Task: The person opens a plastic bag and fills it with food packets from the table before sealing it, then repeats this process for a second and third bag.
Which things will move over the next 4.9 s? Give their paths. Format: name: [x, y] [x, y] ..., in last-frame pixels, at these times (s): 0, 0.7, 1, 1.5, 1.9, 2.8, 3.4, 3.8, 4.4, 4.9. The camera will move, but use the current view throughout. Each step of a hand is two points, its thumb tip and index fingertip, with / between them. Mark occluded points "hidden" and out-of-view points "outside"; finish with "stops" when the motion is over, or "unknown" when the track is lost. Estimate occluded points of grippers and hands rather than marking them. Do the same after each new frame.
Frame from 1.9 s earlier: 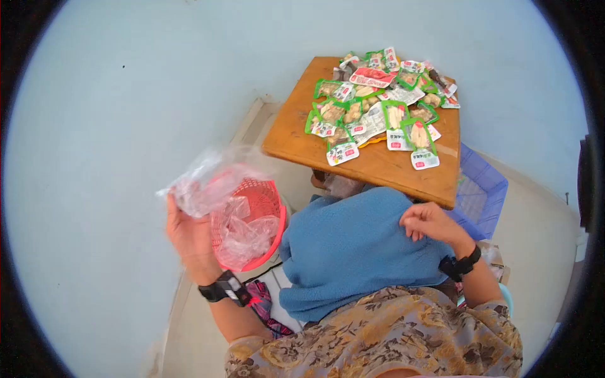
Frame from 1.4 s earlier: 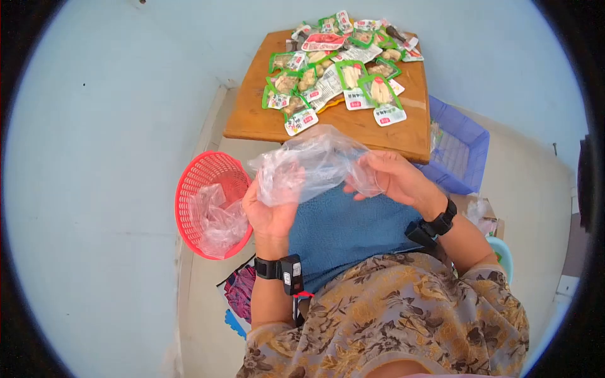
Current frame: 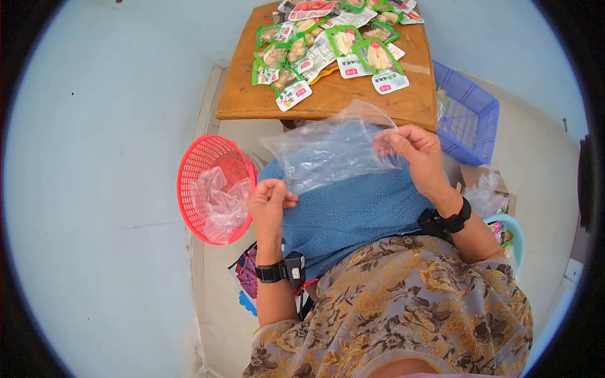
clear plastic zip bag: [333, 151] [324, 165] [331, 171] [331, 191] [334, 205] [304, 157] [271, 133] [198, 94] [209, 81] [208, 85]
left hand: [276, 180]/[280, 182] [264, 163]/[268, 169] [268, 169]/[270, 167] [275, 173]/[275, 166] [279, 179]/[279, 170] [322, 179]/[290, 160] [267, 161]/[252, 147] [189, 113]/[183, 107] [223, 75]/[224, 77] [223, 79]/[222, 78]
right hand: [392, 137]/[383, 139] [395, 153]/[390, 156] [403, 132]/[383, 134] [380, 163]/[359, 145] [371, 172]/[365, 165] [338, 115]/[344, 115] [289, 123]/[298, 117] [214, 77]/[213, 65] [266, 87]/[259, 68] [268, 75]/[264, 67]

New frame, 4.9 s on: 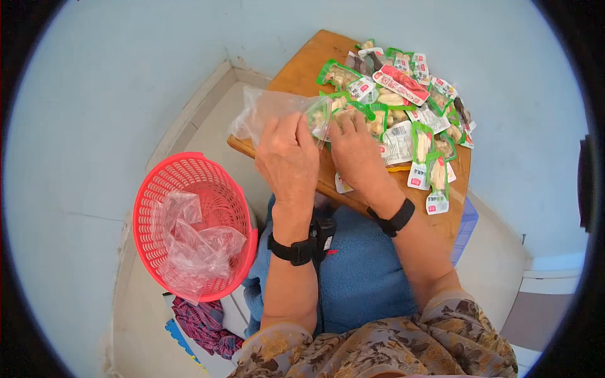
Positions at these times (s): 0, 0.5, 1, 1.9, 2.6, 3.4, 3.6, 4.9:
clear plastic zip bag: [272, 113] [278, 114] [281, 117] [285, 125] [280, 129] [294, 126] [297, 127] [300, 123]
green and white food packet: [346, 113] [379, 97] [373, 111] [308, 133] [280, 148] [275, 140] stops
green and white food packet: [376, 124] [376, 124] [376, 124] [376, 124] [376, 124] [376, 124] [370, 127] [389, 110]
left hand: [301, 119]/[299, 117] [301, 120]/[297, 117] [312, 120]/[308, 120] [342, 124]/[340, 124] [349, 135]/[346, 133] [336, 131]/[333, 130] [336, 129]/[330, 124] [340, 134]/[338, 130]
right hand: [339, 139]/[338, 126] [399, 110]/[397, 104] [403, 126]/[400, 117] [340, 147]/[337, 135] [316, 170]/[317, 158] [382, 139]/[392, 148] [378, 142]/[388, 145] [400, 124]/[400, 113]

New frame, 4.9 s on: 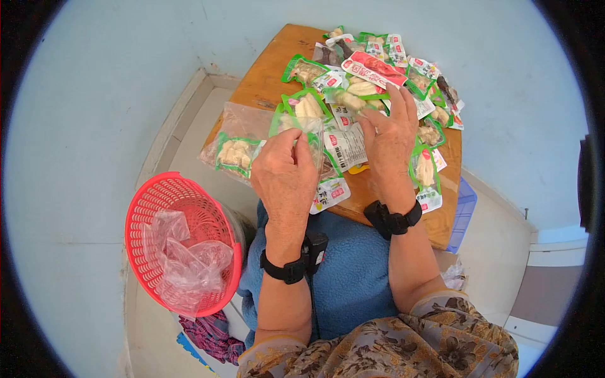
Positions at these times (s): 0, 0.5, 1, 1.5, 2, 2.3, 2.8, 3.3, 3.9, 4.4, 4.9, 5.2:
clear plastic zip bag: [255, 135] [253, 141] [240, 144] [235, 146] [232, 147] [231, 150] [234, 152] [232, 153] [236, 146] [241, 144] [241, 143] [250, 139]
green and white food packet: [239, 155] [236, 157] [233, 161] [221, 159] [226, 162] [223, 163] [222, 162] [221, 161] [219, 158] [231, 160] [226, 157] [233, 155]
green and white food packet: [359, 102] [362, 131] [335, 169] [262, 149] [262, 140] [264, 141] [265, 146] [260, 161] [258, 143] [263, 125] [254, 128] [253, 129]
left hand: [301, 140]/[298, 136] [298, 138]/[295, 134] [298, 136]/[298, 141] [307, 138]/[304, 138] [301, 137]/[298, 136] [298, 136]/[295, 133] [302, 138]/[299, 134] [307, 138]/[307, 133] [325, 148]/[324, 140] [327, 150]/[324, 141] [293, 151]/[283, 142] [290, 158]/[282, 157]
right hand: [372, 117]/[371, 105] [390, 119]/[385, 129] [337, 156]/[330, 159] [301, 144]/[292, 145] [295, 152]/[288, 148] [297, 159]/[296, 158] [298, 156]/[298, 159] [299, 148]/[308, 124] [317, 151]/[313, 143] [309, 156]/[300, 144] [289, 145]/[288, 122] [296, 144]/[286, 131]

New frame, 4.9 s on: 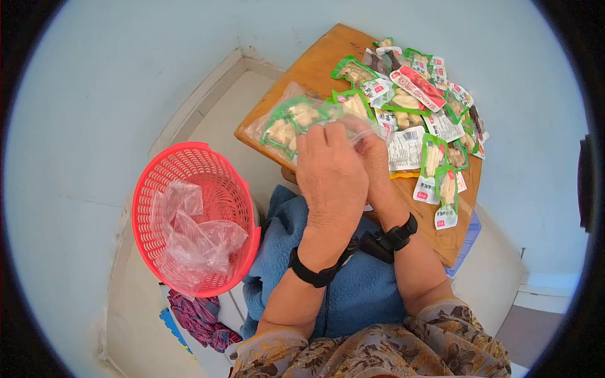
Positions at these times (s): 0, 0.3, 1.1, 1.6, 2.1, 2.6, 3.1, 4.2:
clear plastic zip bag: [301, 125] [306, 123] [332, 127] [333, 127] [326, 124] [329, 125] [321, 125] [308, 126]
green and white food packet: [282, 135] [286, 135] [293, 132] [293, 132] [289, 132] [291, 132] [291, 132] [286, 137]
green and white food packet: [307, 114] [311, 114] [323, 113] [323, 114] [320, 112] [322, 113] [319, 114] [310, 114]
green and white food packet: [375, 191] [375, 191] [375, 191] [369, 179] [392, 174] [390, 176] [383, 182] [420, 183]
left hand: [349, 144]/[343, 133] [341, 151]/[335, 148] [342, 132]/[337, 133] [344, 132]/[338, 134] [341, 129]/[334, 129] [342, 130]/[336, 131] [349, 131]/[341, 128] [357, 138]/[351, 139]
right hand: [340, 138]/[342, 116] [344, 139]/[335, 125] [372, 189]/[386, 185] [365, 191]/[381, 183] [387, 168]/[391, 168] [391, 203]/[393, 192] [391, 192]/[404, 165] [437, 178]/[439, 170]

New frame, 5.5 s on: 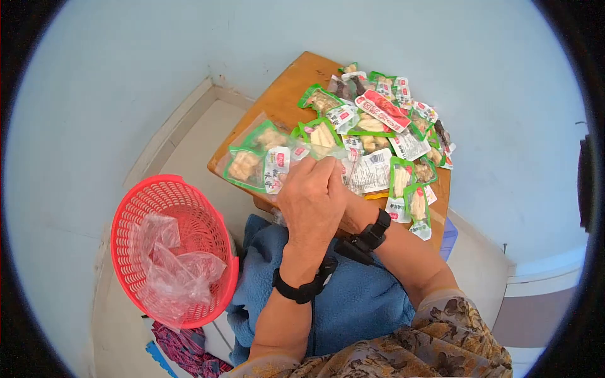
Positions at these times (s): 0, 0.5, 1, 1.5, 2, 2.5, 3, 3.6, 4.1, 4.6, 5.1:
clear plastic zip bag: [276, 159] [277, 156] [274, 157] [272, 156] [274, 158] [291, 164] [295, 164] [290, 160] [280, 160] stops
green and white food packet: [275, 141] [277, 140] [272, 141] [272, 141] [273, 142] [288, 146] [290, 147] [284, 144] [276, 143] [271, 142] [266, 142]
green and white food packet: [263, 168] [262, 169] [256, 169] [256, 168] [256, 170] [266, 173] [267, 173] [264, 171] [259, 172] [257, 169] [243, 168]
green and white food packet: [329, 107] [329, 107] [326, 106] [324, 102] [368, 120] [382, 214] [374, 219] [369, 221] [381, 223] [367, 197] [295, 164]
left hand: [334, 166]/[332, 162] [332, 161]/[329, 157] [331, 163]/[328, 161] [331, 167]/[328, 170] [328, 163]/[325, 168] [330, 164]/[327, 166] [332, 164]/[328, 165] [333, 166]/[330, 168] [336, 168]/[331, 173] [342, 166]/[338, 161] [346, 171]/[343, 174]
right hand: [306, 181]/[296, 183] [312, 177]/[307, 182] [343, 109]/[352, 105] [332, 115]/[343, 104] [391, 131]/[392, 128] [400, 232]/[402, 223] [393, 223]/[407, 197] [380, 226]/[389, 200] [398, 207]/[392, 204] [373, 193]/[364, 180] [337, 170]/[331, 165]

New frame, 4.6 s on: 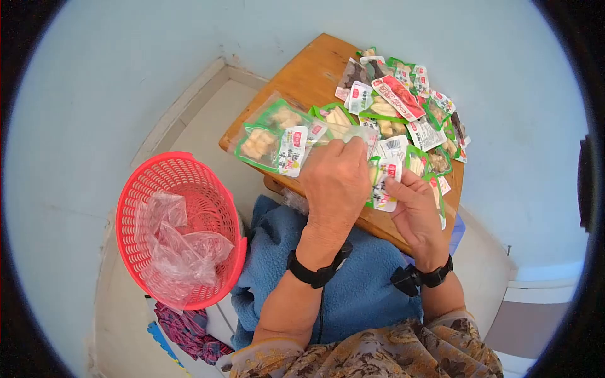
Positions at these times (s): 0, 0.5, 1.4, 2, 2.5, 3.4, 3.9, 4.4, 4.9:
clear plastic zip bag: [293, 137] [294, 140] [293, 138] [293, 139] [293, 140] [317, 141] [319, 148] [329, 172] [413, 344]
green and white food packet: [288, 119] [283, 119] [292, 118] [291, 116] [290, 117] [308, 117] [314, 121] [335, 144] [415, 346]
green and white food packet: [272, 146] [258, 144] hidden hidden hidden hidden hidden hidden hidden
green and white food packet: [383, 182] [310, 144] [273, 141] [273, 141] [269, 144] [284, 145] [291, 149] [302, 168] [388, 371]
left hand: [361, 148]/[357, 143] [365, 153]/[361, 156] [365, 157]/[364, 151] [365, 159]/[365, 156] [364, 157]/[363, 155] [388, 175]/[369, 158] [347, 202]/[337, 188] [291, 215]/[292, 205] outside/[368, 362]
right hand: [390, 178]/[382, 164] [355, 152]/[349, 146] [336, 143]/[327, 139] [324, 139]/[322, 131] [322, 141]/[321, 134] [362, 169]/[360, 173] [373, 152]/[378, 142] [382, 177]/[372, 173] [486, 279]/[469, 274]

